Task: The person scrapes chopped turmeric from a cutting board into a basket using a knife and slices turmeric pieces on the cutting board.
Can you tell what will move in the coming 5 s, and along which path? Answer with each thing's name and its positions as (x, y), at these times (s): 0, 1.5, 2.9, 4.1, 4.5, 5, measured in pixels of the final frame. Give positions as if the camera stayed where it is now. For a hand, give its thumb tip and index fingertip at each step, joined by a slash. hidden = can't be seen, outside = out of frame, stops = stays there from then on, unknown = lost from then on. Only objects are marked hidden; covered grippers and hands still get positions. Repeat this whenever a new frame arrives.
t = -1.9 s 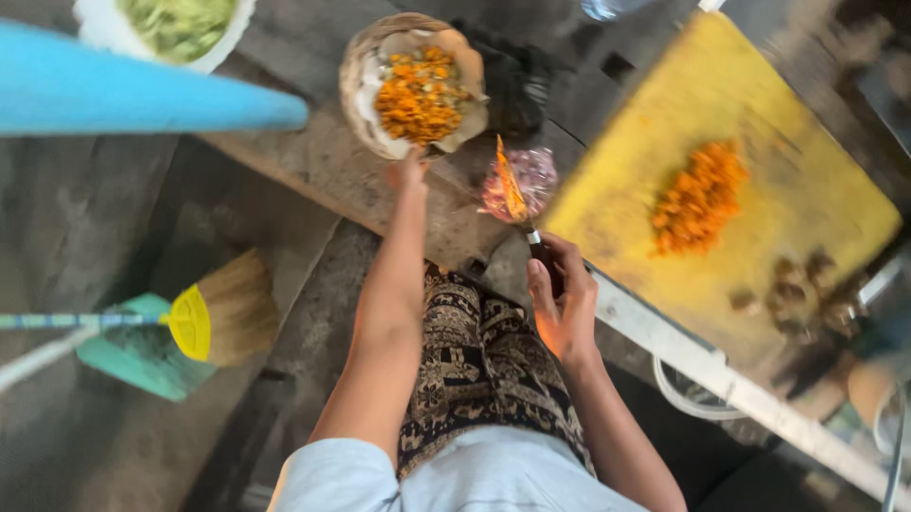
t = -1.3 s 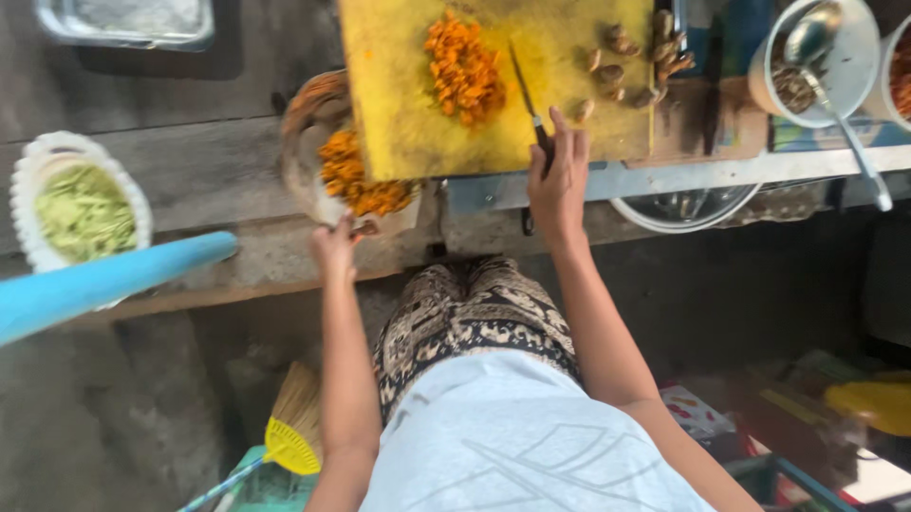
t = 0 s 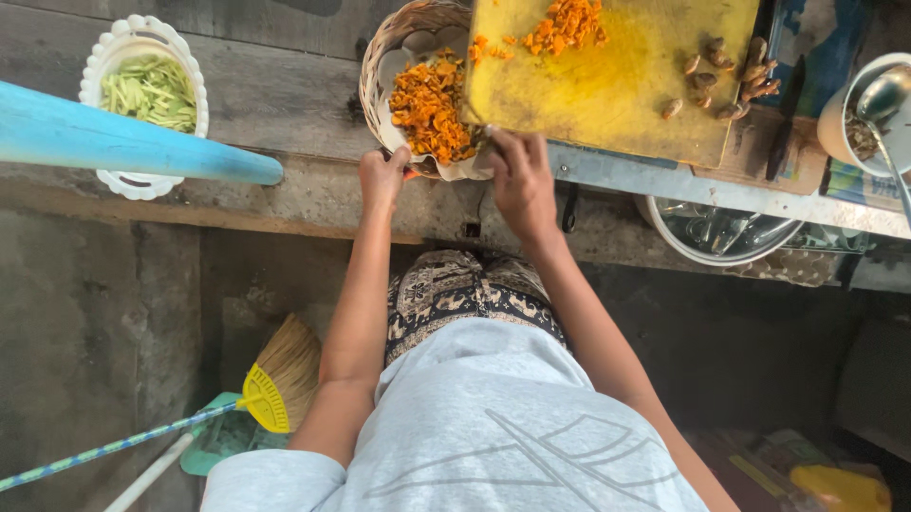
paper-lined wicker basket: (424, 88) (434, 76) (434, 61) (430, 83) stops
small black-handled knife: (484, 131) (552, 82) (510, 61) (488, 116) (501, 110) (526, 104)
pile of chopped turmeric: (561, 28) (439, 87) (440, 71) (436, 100) stops
left hand: (407, 145)/(410, 155) (411, 131)/(414, 140) (409, 106)/(413, 115) (408, 138)/(413, 146) (408, 142)/(415, 149) (410, 146)/(415, 157)
right hand: (495, 154)/(492, 126) (554, 105)/(550, 75) (524, 93)/(517, 64) (506, 126)/(495, 110) (519, 142)/(522, 118) (532, 141)/(539, 120)

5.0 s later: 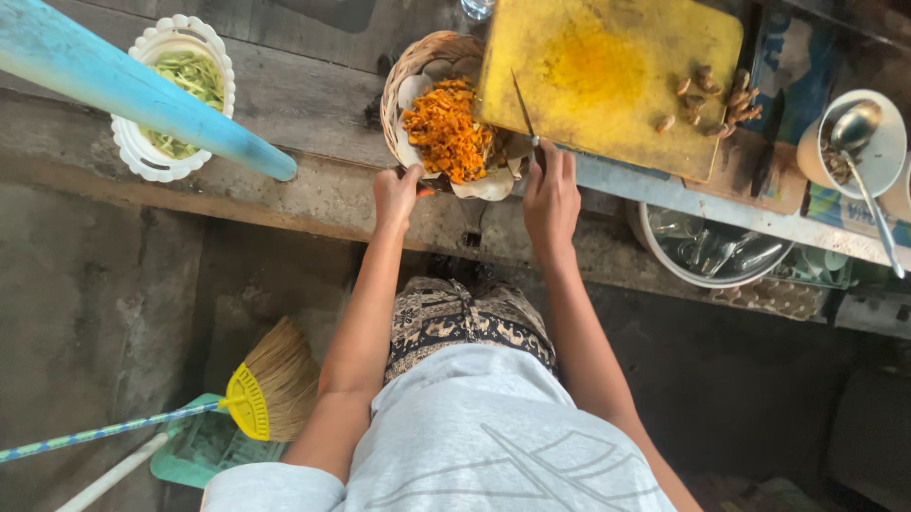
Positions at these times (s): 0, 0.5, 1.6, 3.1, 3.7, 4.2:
paper-lined wicker basket: (443, 114) (438, 118) (452, 104) (415, 114) stops
small black-handled knife: (531, 128) (502, 134) (519, 238) (623, 125) (607, 111) (593, 109)
pile of chopped turmeric: (447, 129) (443, 133) (452, 114) (415, 123) stops
turmeric root piece: (665, 122) (665, 122) (665, 122) (600, 103) (630, 69) (632, 66)
left hand: (420, 166)/(425, 177) (415, 169)/(420, 178) (455, 159)/(451, 150) (562, 120)/(571, 101) (578, 88)/(583, 77) (582, 88)/(583, 81)
right hand: (535, 162)/(543, 143) (509, 168)/(518, 147) (535, 266)/(537, 246) (621, 157)/(634, 139) (603, 153)/(612, 121) (589, 172)/(599, 122)

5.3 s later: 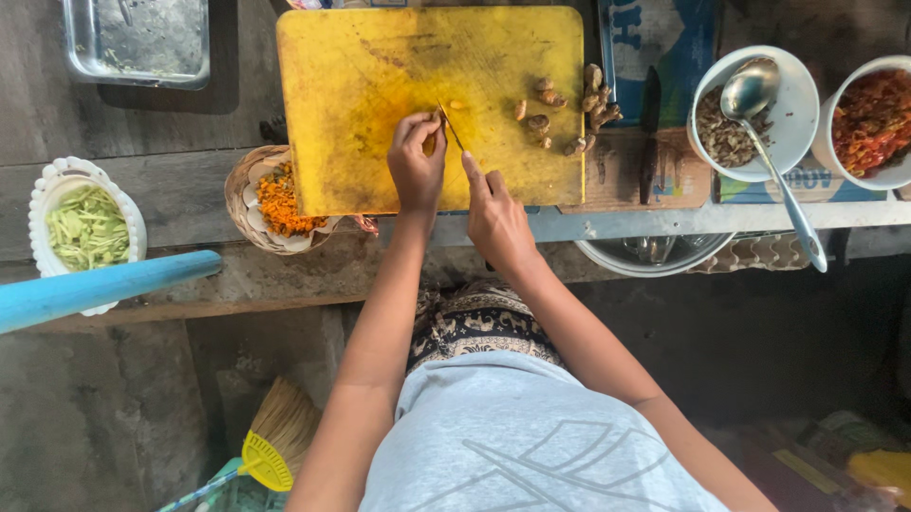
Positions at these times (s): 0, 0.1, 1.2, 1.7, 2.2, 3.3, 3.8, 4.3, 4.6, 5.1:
small black-handled knife: (458, 139) (454, 137) (448, 124) (457, 127) (449, 124) (451, 124) (458, 121) (490, 126) stops
turmeric root piece: (437, 117) (437, 118) (439, 113) (443, 113) (437, 114) (436, 118) (442, 114) (449, 108) stops
left hand: (439, 128)/(436, 123) (439, 127)/(435, 123) (439, 124)/(436, 120) (441, 123)/(434, 118) (437, 122)/(435, 117) (437, 120)/(435, 117) (436, 115)/(432, 113) (442, 103)/(434, 94) (450, 107)/(450, 97) (447, 103)/(437, 95)
right hand: (481, 202)/(470, 154) (478, 194)/(466, 148) (475, 182)/(461, 137) (474, 177)/(470, 137) (471, 170)/(463, 135) (476, 170)/(464, 136) (481, 168)/(472, 130) (510, 172)/(504, 133) stops

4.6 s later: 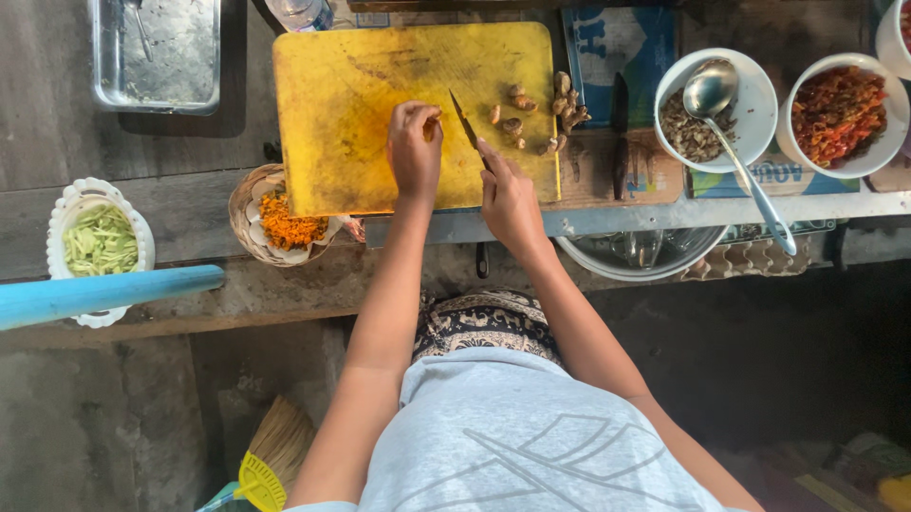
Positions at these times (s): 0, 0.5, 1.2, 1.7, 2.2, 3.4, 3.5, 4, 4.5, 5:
small black-handled knife: (471, 134) (468, 136) (452, 135) (452, 136) (456, 128) (446, 125) (444, 129) (449, 123) (439, 125) (443, 130)
left hand: (434, 120)/(433, 111) (432, 117)/(422, 110) (425, 122)/(426, 115) (428, 125)/(427, 118) (426, 121)/(423, 121) (421, 130)/(422, 127) (422, 130)/(423, 128) (426, 132)/(424, 131) (426, 125)/(424, 124) (421, 126)/(421, 123)
right hand: (489, 173)/(480, 137) (485, 175)/(477, 140) (472, 177)/(463, 141) (470, 175)/(461, 140) (479, 169)/(467, 134) (466, 167)/(456, 131) (467, 170)/(456, 136) (466, 163)/(456, 131) (458, 168)/(449, 136) (464, 171)/(454, 138)

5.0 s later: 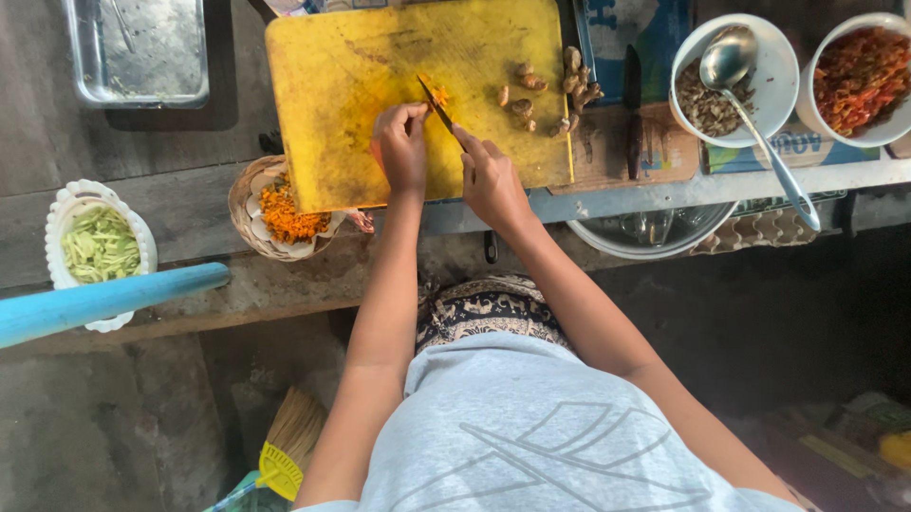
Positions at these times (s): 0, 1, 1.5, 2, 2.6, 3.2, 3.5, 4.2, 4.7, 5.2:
small black-handled knife: (444, 117) (476, 124) (516, 116) (561, 103) (466, 122) (457, 129) (453, 127) (448, 118) stops
turmeric root piece: (434, 100) (457, 97) stops
turmeric root piece: (503, 95) (503, 95) (503, 95) (452, 71) (416, 119) (433, 118) stops
left hand: (421, 113)/(420, 110) (410, 109)/(412, 90) (429, 100)/(431, 82) (463, 75)/(455, 62) (419, 116)/(410, 112) (435, 116)/(429, 112) stops
right hand: (467, 159)/(456, 125) (500, 157)/(488, 129) (535, 156)/(524, 132) (574, 136)/(574, 106) (485, 155)/(478, 128) (475, 171)/(469, 137) (472, 171)/(466, 134) (466, 163)/(460, 130) (469, 170)/(462, 135) (470, 163)/(463, 125)

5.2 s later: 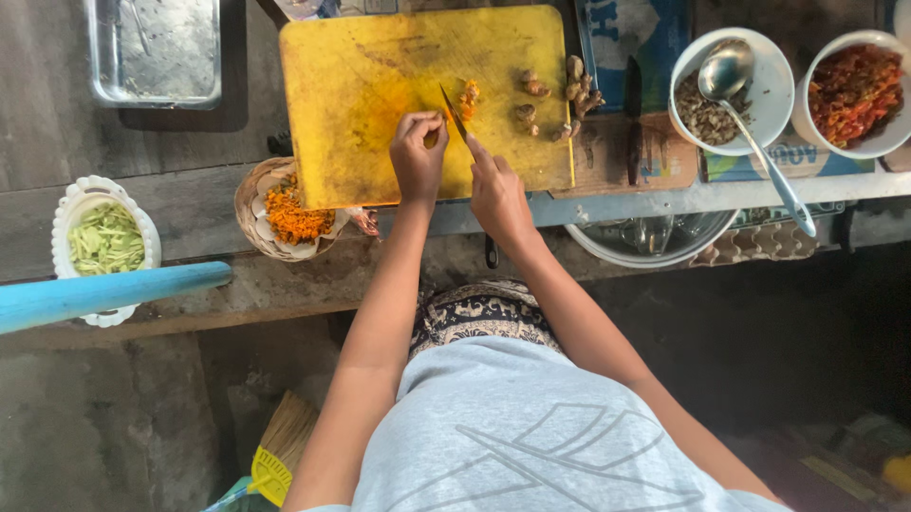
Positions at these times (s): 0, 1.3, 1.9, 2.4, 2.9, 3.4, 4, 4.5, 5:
small black-handled knife: (460, 125) (460, 133) (459, 136) (459, 124) (458, 131) (456, 135) (503, 123) (487, 131) (505, 120)
turmeric root piece: (441, 119) (440, 120) (445, 119) (446, 120) (440, 120) (438, 122) (456, 112) (439, 115) (459, 103)
left hand: (443, 124)/(439, 121) (444, 122)/(440, 119) (445, 128)/(441, 124) (443, 124)/(440, 121) (441, 125)/(437, 123) (440, 128)/(436, 127) (490, 114)/(442, 89) (452, 128)/(431, 105) (465, 108)/(459, 86)
right hand: (474, 168)/(469, 131) (480, 165)/(470, 136) (478, 179)/(469, 145) (475, 167)/(471, 134) (476, 171)/(468, 138) (477, 172)/(466, 143) (522, 160)/(516, 127) (504, 166)/(497, 137) (520, 159)/(516, 125)

